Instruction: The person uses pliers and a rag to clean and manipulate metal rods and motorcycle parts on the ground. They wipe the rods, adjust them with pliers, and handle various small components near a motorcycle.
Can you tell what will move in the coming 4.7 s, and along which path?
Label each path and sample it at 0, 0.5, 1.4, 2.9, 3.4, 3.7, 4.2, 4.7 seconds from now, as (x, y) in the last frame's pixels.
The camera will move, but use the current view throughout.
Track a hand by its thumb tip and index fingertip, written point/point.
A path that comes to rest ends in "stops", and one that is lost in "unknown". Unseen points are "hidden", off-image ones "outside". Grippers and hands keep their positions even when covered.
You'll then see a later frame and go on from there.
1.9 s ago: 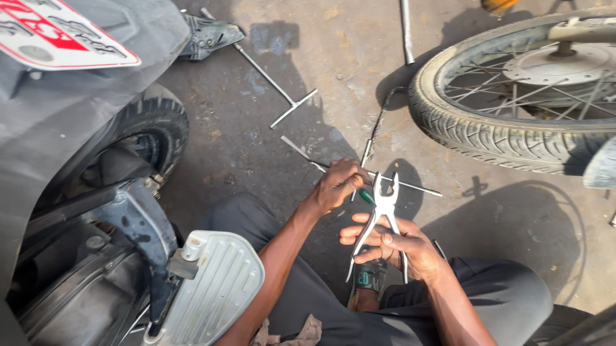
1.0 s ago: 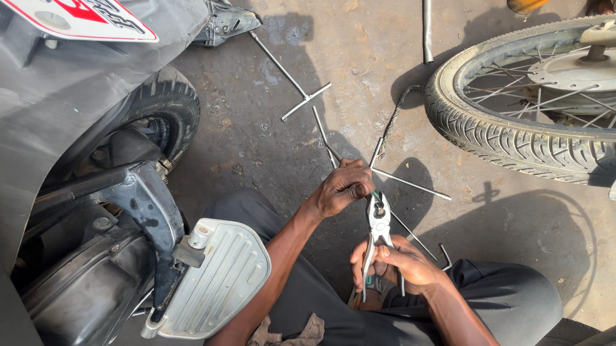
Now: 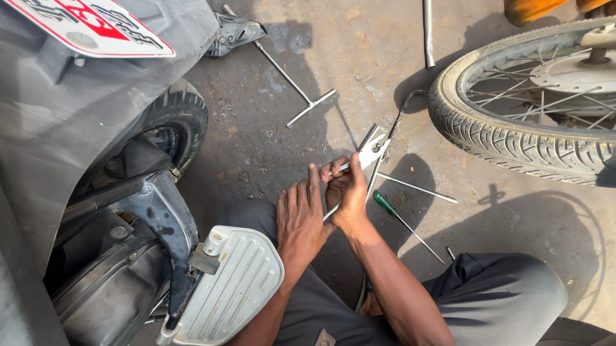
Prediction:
silver combination pliers: (362, 161) (342, 138) (276, 146) (340, 175) (366, 220) (363, 217) (363, 230) (360, 228)
steel T-handle socket wrench: (371, 139) (330, 139) (287, 138) (407, 183) (424, 202) (424, 199) (418, 208) (412, 206)
left hand: (330, 226)/(309, 166) (306, 188)/(300, 158) (293, 192)/(294, 173) (310, 218)/(300, 184) (316, 222)/(330, 189) (302, 222)/(336, 199) (315, 241)/(325, 212) (299, 229)/(307, 216)
right hand: (358, 154)/(338, 173) (333, 164)/(316, 158) (302, 150)/(303, 144) (417, 196)/(422, 201) (410, 202)/(423, 203) (414, 200)/(426, 201) (405, 205)/(426, 205) (397, 205)/(416, 205)

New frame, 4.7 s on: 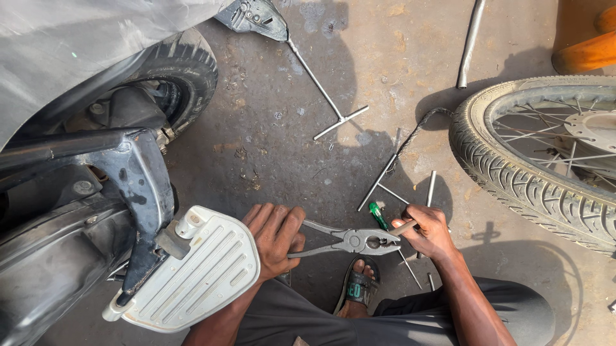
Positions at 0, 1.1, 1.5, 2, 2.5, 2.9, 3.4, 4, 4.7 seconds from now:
silver combination pliers: (350, 240) (329, 259) (319, 260) (327, 240) (342, 233) (346, 221) (317, 182) (285, 181) (285, 177)
steel T-handle socket wrench: (408, 226) (356, 220) (347, 219) (350, 202) (361, 214) (362, 206) (342, 173) (329, 159) (305, 180)
metal-handled hammer: (472, 38) (472, 38) (475, 33) (442, 75) (398, 135) (476, 139) (400, 342) (387, 234) (374, 202)
left hand: (285, 226)/(297, 215) (277, 264)/(272, 253) (278, 255)/(274, 257) (279, 262)/(274, 240) (286, 230)/(292, 214) (289, 220)/(288, 208) (280, 203)/(269, 193) (278, 224)/(264, 217) (278, 219)/(267, 212)
right hand: (393, 221)/(412, 226) (411, 96)/(455, 65) (427, 75)/(458, 71) (394, 119)/(409, 103) (375, 157)/(393, 152) (445, 155)/(440, 159) (388, 265)/(372, 250) (361, 223)/(359, 228) (368, 201)/(368, 214)

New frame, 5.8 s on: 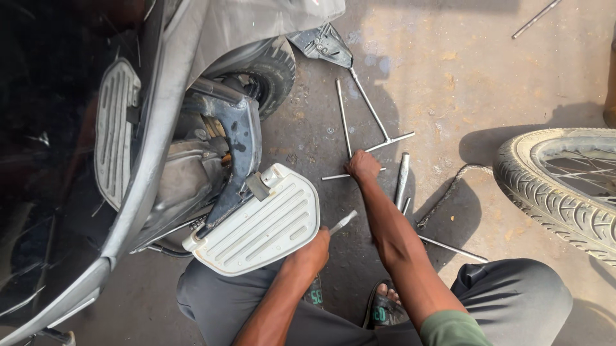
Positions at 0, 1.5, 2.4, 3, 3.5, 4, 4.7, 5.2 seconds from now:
silver combination pliers: (335, 228) (361, 217) (361, 217) (361, 217) (365, 214) (527, 256) (416, 256) (388, 240)
steel T-handle socket wrench: (345, 127) (387, 221) (409, 232) (385, 162) (363, 187) (355, 174) (352, 191) (356, 191)
left hand: (318, 241)/(316, 234) (414, 190)/(418, 183) (434, 246)/(443, 231) (399, 174)/(417, 166) (396, 158)/(413, 164) (406, 172)/(418, 173) (401, 219)/(414, 228) (403, 225)/(417, 221)
right hand: (344, 165)/(356, 160) (372, 231)/(367, 228) (378, 241)/(376, 237) (377, 222)/(372, 206) (369, 225)/(371, 219) (490, 258)/(447, 251) (406, 292)/(374, 272) (400, 286)/(366, 281)

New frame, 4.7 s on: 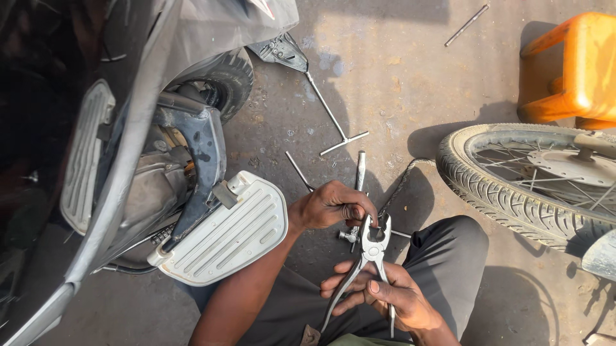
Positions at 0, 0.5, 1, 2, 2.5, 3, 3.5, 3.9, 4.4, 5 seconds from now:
silver combination pliers: (372, 255) (350, 244) (355, 239) (371, 159) (368, 174) (388, 195) (443, 174) (509, 196) (540, 187) outside
steel T-handle socket wrench: (316, 192) (320, 192) (323, 191) (370, 159) (324, 192) (282, 197) (307, 194) (346, 227) (345, 204) (373, 191)
left hand: (361, 215)/(373, 222) (364, 220)/(376, 215) (366, 224)/(377, 220) (377, 243)/(369, 222) (373, 223)/(369, 230) (278, 196)/(269, 188) (288, 208)/(293, 197) (334, 237)/(358, 222) (373, 212)/(377, 202) (399, 188)/(399, 187)
right hand: (370, 281)/(341, 266) (365, 276)/(335, 275) (372, 270)/(349, 297) (408, 185)/(364, 217) (386, 177)/(363, 207) (372, 209)/(366, 202) (375, 208)/(365, 197) (393, 218)/(383, 198) (461, 232)/(459, 208) (444, 262)/(419, 230)

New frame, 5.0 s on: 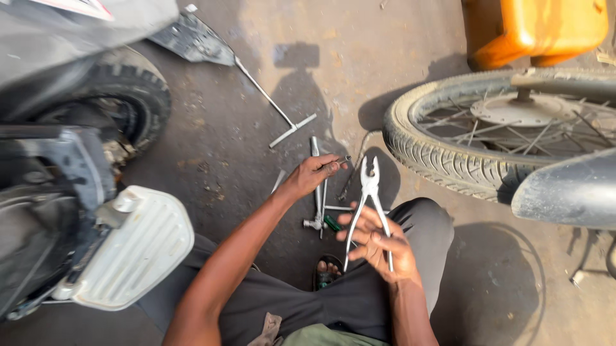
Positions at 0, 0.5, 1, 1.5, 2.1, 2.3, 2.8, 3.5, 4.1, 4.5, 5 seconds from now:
silver combination pliers: (370, 192) (332, 241) (312, 248) (312, 250) (308, 258) (311, 257) (300, 219) (279, 200) (283, 194) (266, 190) (242, 182)
steel T-handle socket wrench: (310, 175) (266, 185) (249, 186) (247, 183) (241, 180) (243, 180) (272, 181) (255, 182) (262, 175) (241, 169) (214, 168)
metal-handled hammer: (319, 190) (319, 190) (319, 190) (319, 190) (319, 190) (319, 190) (319, 190) (319, 190) (319, 190) (319, 190) (296, 175)
left hand: (338, 167)/(342, 165) (299, 196)/(316, 198) (285, 213)/(299, 218) (283, 213)/(287, 221) (285, 220)/(284, 223) (284, 220)/(282, 226) (282, 236)/(306, 243) (284, 193)/(286, 212) (299, 222)/(300, 239) (292, 212)/(285, 234) (278, 195)/(285, 217)
right hand: (374, 236)/(354, 207) (343, 280)/(315, 251) (327, 287)/(299, 257) (326, 288)/(299, 261) (333, 264)/(294, 301) (334, 267)/(303, 307) (313, 232)/(290, 271) (263, 278)/(283, 290) (279, 262)/(285, 266) (328, 202)/(338, 207) (322, 203)/(313, 220)

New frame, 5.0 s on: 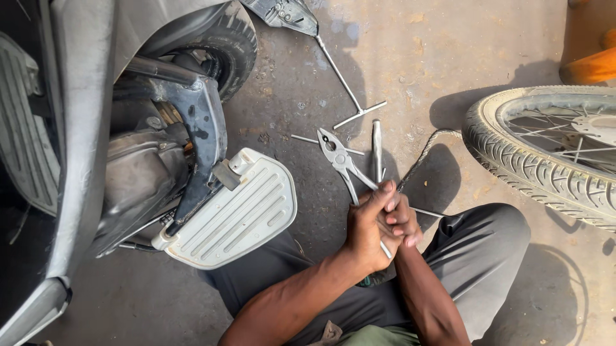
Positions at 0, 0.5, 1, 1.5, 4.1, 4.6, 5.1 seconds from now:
silver combination pliers: (344, 163) (349, 154) (356, 158) (380, 183) hidden hidden hidden
steel T-handle socket wrench: (328, 144) (331, 137) (318, 153) hidden hidden hidden hidden
metal-handled hammer: (377, 163) (339, 171) (352, 180) (360, 161) (353, 143) stops
left hand: (385, 184)/(384, 207) (399, 169)/(399, 198) (416, 177)/(409, 204) (424, 218)/(411, 239) unknown
right hand: (406, 198)/(394, 214) (357, 182)/(355, 198) (375, 190)/(365, 205) (352, 182)/(348, 192) outside outside outside

